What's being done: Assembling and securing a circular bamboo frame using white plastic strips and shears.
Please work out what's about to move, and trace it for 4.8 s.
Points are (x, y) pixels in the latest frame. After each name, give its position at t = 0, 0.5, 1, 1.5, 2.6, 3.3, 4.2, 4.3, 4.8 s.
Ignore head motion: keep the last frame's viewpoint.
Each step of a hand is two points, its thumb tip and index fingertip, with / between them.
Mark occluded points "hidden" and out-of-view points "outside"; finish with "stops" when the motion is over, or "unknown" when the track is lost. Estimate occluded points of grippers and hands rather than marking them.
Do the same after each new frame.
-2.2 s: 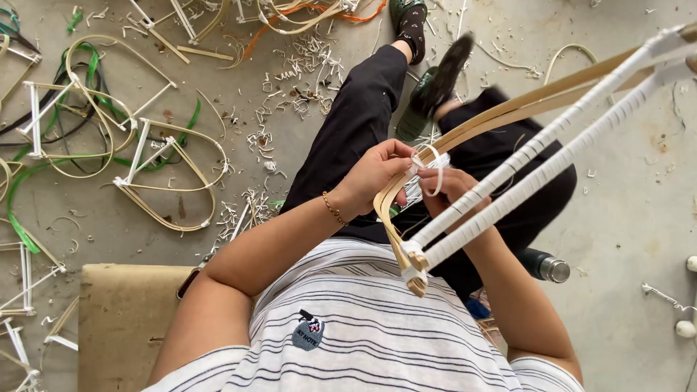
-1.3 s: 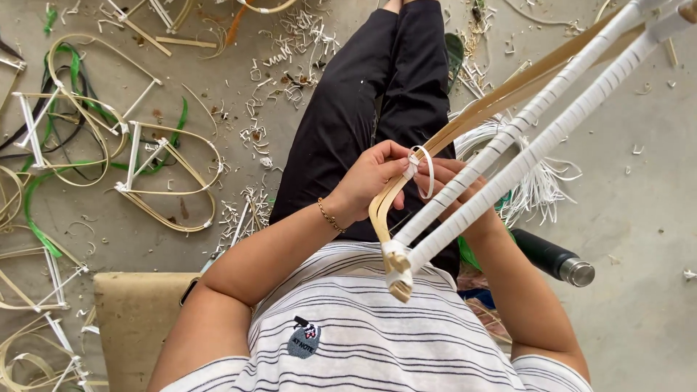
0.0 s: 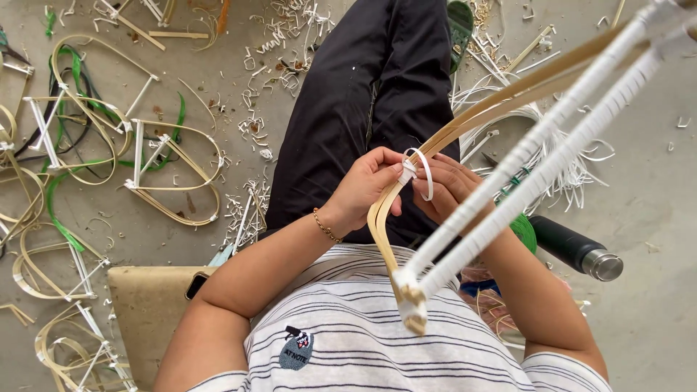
curved bamboo frame with white-wrapped crossbars: (512, 158) (473, 138) (507, 158) (513, 171) (484, 155) (526, 185) (464, 120) (478, 127) (422, 122)
white plastic strip: (418, 172) (416, 164) (422, 173) (417, 176) (433, 158) (410, 145) (392, 151) (394, 151) (403, 157)
left hand: (401, 161)/(407, 163) (405, 163)/(410, 164) (406, 163)/(412, 167) (407, 168)/(411, 171) (399, 161)/(404, 162) (401, 152)/(402, 153) stops
right hand: (414, 183)/(418, 178) (419, 185)/(420, 173) (414, 185)/(420, 182) (415, 186)/(415, 174) (496, 148)/(491, 137) (411, 144)/(416, 137) (404, 174)/(395, 156) (406, 173)/(399, 159) (415, 168)/(425, 160)

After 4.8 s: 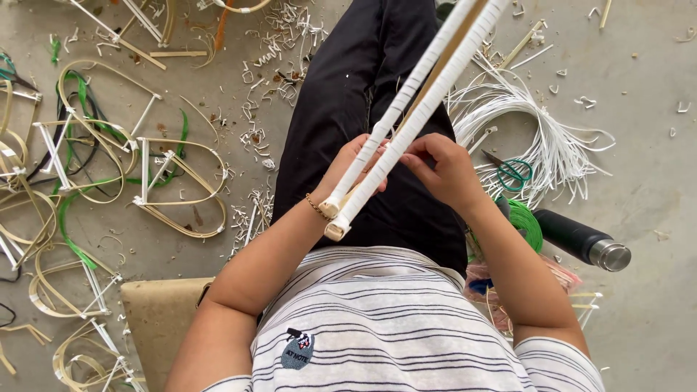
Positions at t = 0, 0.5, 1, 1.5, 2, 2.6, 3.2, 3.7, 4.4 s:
curved bamboo frame with white-wrapped crossbars: (408, 114) (445, 143) (456, 165) (474, 192) (463, 185) (462, 184) (446, 170) (371, 148) (261, 172)
white plastic strip: (392, 150) (388, 152) (395, 151) (381, 157) (370, 159) (371, 158) (384, 159) (379, 161) (406, 230)
left hand: (384, 145)/(388, 147) (386, 151)/(387, 150) (386, 154)/(386, 151) (382, 160)/(390, 145) (373, 163)/(381, 148) (371, 162)/(379, 148) (375, 161)/(386, 151) (369, 158)/(384, 162) (367, 225)/(367, 227)
right hand: (404, 160)/(413, 151) (392, 153)/(391, 140) (402, 152)/(408, 145) (388, 156)/(393, 155) (380, 159)/(383, 153) (379, 154)/(380, 150) (387, 159)/(392, 154) (393, 165)/(401, 166) (463, 246)/(458, 275)

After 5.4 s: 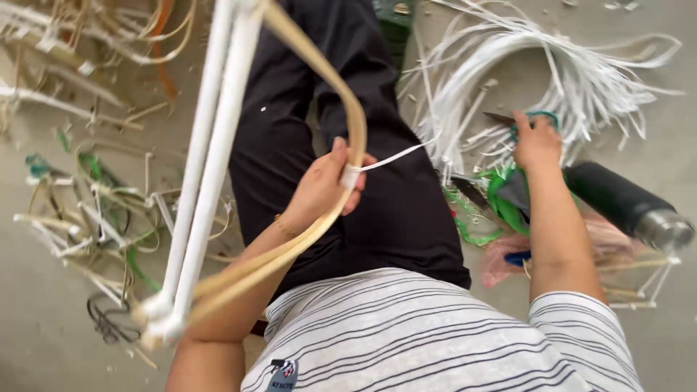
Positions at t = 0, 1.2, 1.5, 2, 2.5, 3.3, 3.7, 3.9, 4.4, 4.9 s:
curved bamboo frame with white-wrapped crossbars: (261, 163) (296, 117) (360, 22) (313, 136) (338, 87) (367, 71) (341, 149) (339, 173) outside outside
white plastic strip: (387, 160) (331, 31) outside outside outside outside outside outside outside hidden
teal-handled shears: (525, 122) (439, 171) (516, 111) stops
left hand: (337, 142)/(371, 165) (359, 139)/(370, 146) (188, 32)/(180, 3) (311, 158)/(273, 123) (256, 92)/(251, 66) (300, 117)/(309, 87) (277, 145)/(284, 103) (296, 151)/(308, 125) (219, 109)/(246, 114) (187, 95)/(213, 85)
right hand: (522, 138)/(518, 112) (403, 179)/(415, 148) (507, 104)/(524, 67) (368, 127)/(355, 80) (408, 95)/(412, 61) (425, 69)/(432, 71) (402, 174)/(411, 166) (399, 190)/(400, 167) (481, 22)/(480, 18) (488, 1)/(496, 2)

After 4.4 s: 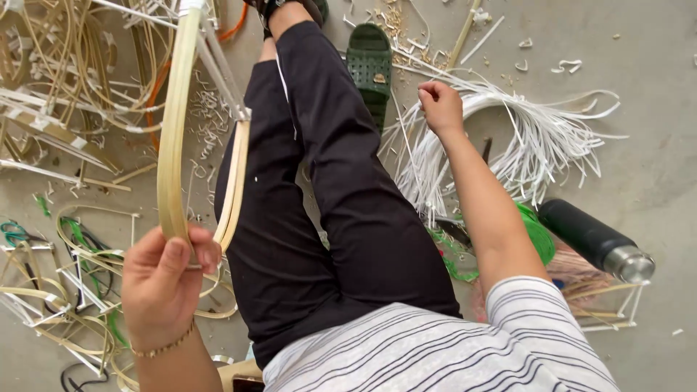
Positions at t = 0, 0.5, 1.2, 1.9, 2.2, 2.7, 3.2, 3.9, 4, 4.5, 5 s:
curved bamboo frame with white-wrapped crossbars: (202, 131) (172, 138) (277, 250) (376, 248) (324, 283) (127, 276) (243, 171) (276, 193) (294, 208) (282, 342) (270, 346)
white plastic strip: hidden (414, 62) (434, 284) (440, 271) (442, 282) (365, 265) (344, 134) (323, 157) (343, 236) (354, 356) (343, 367)
teal-handled shears: (485, 155) (485, 155) (485, 155) (485, 155) (485, 155) (485, 155) (485, 155) (489, 176) (506, 216) (435, 369) (488, 245)
left hand: (174, 247)/(203, 242) (138, 244)/(165, 229) (322, 281)/(342, 275) (397, 299)/(403, 291) (299, 333)/(314, 333) (94, 386)/outside (222, 238)/(231, 231) (318, 231)/(327, 221) (340, 235)/(347, 231) (365, 372)/(379, 351) (347, 378)/(363, 364)
right hand: (422, 91)/(421, 87) (425, 76)/(432, 76) (463, 245)/(456, 247) (516, 247)/(523, 238) (666, 205)/outside (686, 124)/outside (494, 164)/(498, 158) (483, 190)/(505, 170) (490, 218)/(518, 192) (408, 382)/(413, 352) (450, 252)/(466, 220)

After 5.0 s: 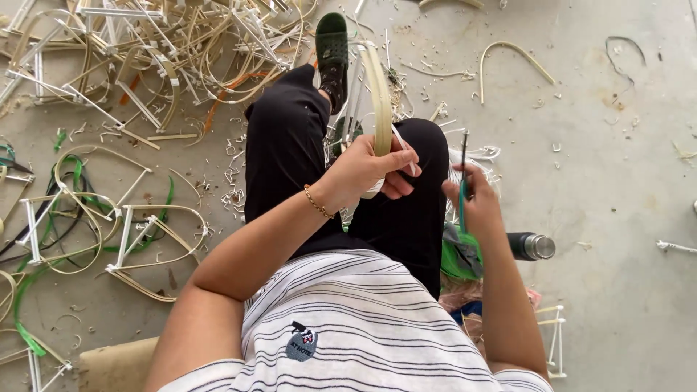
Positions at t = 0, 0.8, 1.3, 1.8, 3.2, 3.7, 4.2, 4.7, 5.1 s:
curved bamboo frame with white-wrapped crossbars: (372, 114) (306, 68) (227, 15) (367, 114) (359, 144) (349, 146) (349, 144) (363, 145) (374, 153)
white plastic strip: (403, 150) (435, 115) (411, 130) (607, 90) (415, 72) (394, 178) (396, 170) (350, 100) (331, 110)
left hand: (409, 147)/(412, 158) (317, 112)/(317, 127) (237, 19)/(241, 35) (342, 114)/(339, 99) (344, 139)/(344, 124) (344, 154)/(341, 144) (342, 147)/(344, 126) (344, 152)/(349, 134) (348, 154)/(350, 133)
right hand: (441, 186)/(451, 174) (503, 116)/(499, 113) (547, 217)/(540, 224) (546, 88)/(540, 81) (395, 98)/(405, 90) (351, 151)/(350, 150) (351, 150)/(351, 144) (350, 114)/(355, 117) (354, 149)/(357, 159)

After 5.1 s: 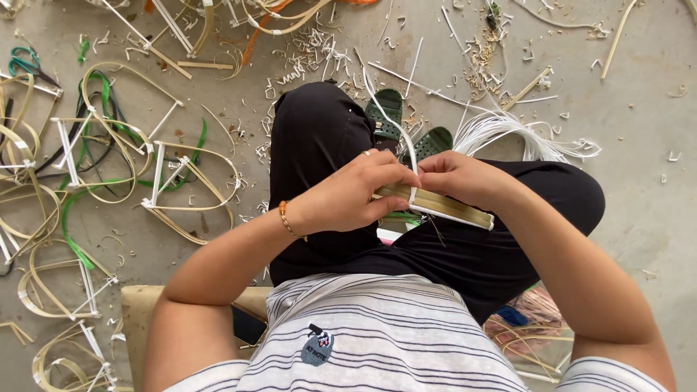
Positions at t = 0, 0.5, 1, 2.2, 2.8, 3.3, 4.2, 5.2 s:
curved bamboo frame with white-wrapped crossbars: (436, 205) (420, 192) (415, 196) (440, 205) (448, 209) (431, 199) (440, 201) (431, 201)
white plastic strip: (401, 133) (395, 239) (417, 246) (468, 143) (467, 134) (412, 199) (421, 151) (451, 204)
left hand: (405, 206)/(416, 183) (408, 199)/(412, 184) (404, 199)/(411, 183) (409, 203)/(415, 186) (406, 204)/(425, 186) (409, 199)/(416, 183) (407, 199)/(423, 180) (407, 195)/(432, 180)
right hand: (412, 181)/(412, 193) (405, 228)/(404, 223) (417, 243)/(428, 240) (432, 140)/(431, 155) (458, 115)/(453, 124) (403, 223)/(399, 221) (485, 145)/(487, 153) (424, 163)/(430, 176)

